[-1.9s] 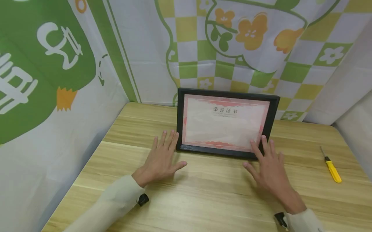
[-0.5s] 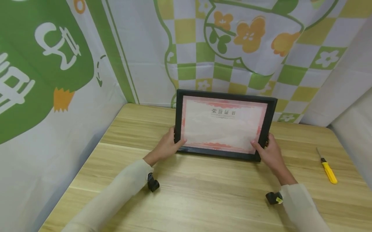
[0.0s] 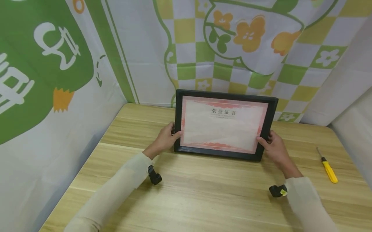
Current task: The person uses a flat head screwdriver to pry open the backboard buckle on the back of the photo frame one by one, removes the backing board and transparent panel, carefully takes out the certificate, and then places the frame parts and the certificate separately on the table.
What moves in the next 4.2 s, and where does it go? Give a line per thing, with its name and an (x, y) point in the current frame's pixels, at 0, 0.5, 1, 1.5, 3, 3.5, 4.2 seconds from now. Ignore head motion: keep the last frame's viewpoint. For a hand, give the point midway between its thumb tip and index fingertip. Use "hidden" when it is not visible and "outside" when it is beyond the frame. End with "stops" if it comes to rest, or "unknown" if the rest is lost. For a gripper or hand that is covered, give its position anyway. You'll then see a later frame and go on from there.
black photo frame: (223, 126) (223, 126) (225, 126) (226, 132) (220, 152) (220, 154) (218, 157)
left hand: (176, 129) (175, 130) (176, 129) (175, 133) (172, 141) (173, 144) (171, 144)
right hand: (252, 134) (251, 133) (253, 135) (251, 140) (254, 148) (255, 150) (256, 151)

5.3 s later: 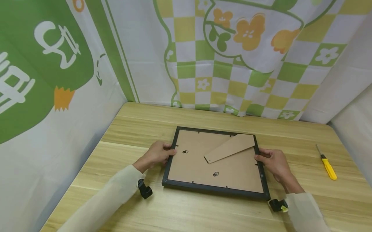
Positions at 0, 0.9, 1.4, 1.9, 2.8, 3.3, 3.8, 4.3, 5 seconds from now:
yellow-handled flat head screwdriver: (327, 163) (327, 163) (327, 163) (327, 163) (328, 164) (318, 155) (285, 140) (254, 141) (220, 142)
right hand: (249, 151) (249, 152) (266, 149) (316, 154) (320, 165) (313, 158) (281, 142) (251, 142) (219, 143)

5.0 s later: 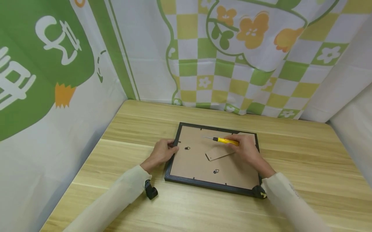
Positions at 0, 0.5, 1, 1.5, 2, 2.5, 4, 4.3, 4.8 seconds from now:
yellow-handled flat head screwdriver: (222, 140) (206, 145) (197, 142) (198, 143) (195, 140) (186, 133) (215, 136) (217, 136) (221, 135)
right hand: (220, 141) (205, 144) (197, 142) (198, 142) (194, 138) (180, 131) (212, 136) (214, 136) (218, 135)

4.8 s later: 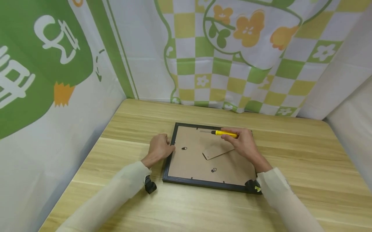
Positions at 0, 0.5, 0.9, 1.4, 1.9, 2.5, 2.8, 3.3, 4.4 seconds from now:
black photo frame: (213, 156) (214, 152) (215, 152) (214, 152) (214, 152) (215, 152) (215, 150) (215, 146) (214, 151)
left hand: (167, 146) (170, 148) (169, 131) (181, 124) (182, 125) (179, 128) (176, 131) (175, 133) (179, 143)
right hand: (215, 133) (215, 133) (218, 134) (220, 136) (220, 135) (222, 136) (221, 137) (222, 137) (218, 138)

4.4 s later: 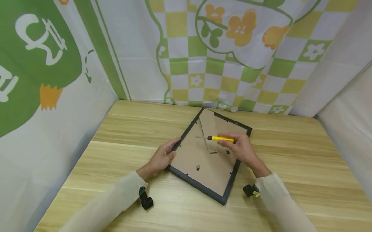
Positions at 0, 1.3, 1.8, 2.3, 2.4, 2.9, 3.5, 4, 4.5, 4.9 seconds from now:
black photo frame: (209, 151) (205, 140) stops
yellow-handled flat head screwdriver: (215, 138) (199, 146) (197, 146) (195, 148) (196, 148) (190, 142) (182, 139) (187, 142) (182, 140) (197, 139)
right hand: (213, 138) (197, 146) (195, 146) (192, 148) (192, 148) (185, 142) (175, 139) (181, 142) (176, 139) (193, 138)

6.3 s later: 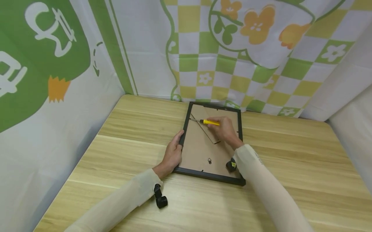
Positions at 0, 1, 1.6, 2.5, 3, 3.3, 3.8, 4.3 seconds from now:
yellow-handled flat head screwdriver: (206, 122) (204, 117) (196, 111) (196, 112) (194, 111) (205, 117) (217, 123) (230, 131)
left hand: (177, 137) (178, 138) (178, 138) (178, 138) (178, 138) (178, 137) (178, 131) (183, 125)
right hand: (202, 122) (200, 117) (189, 110) (190, 112) (188, 110) (201, 117) (212, 124) (226, 131)

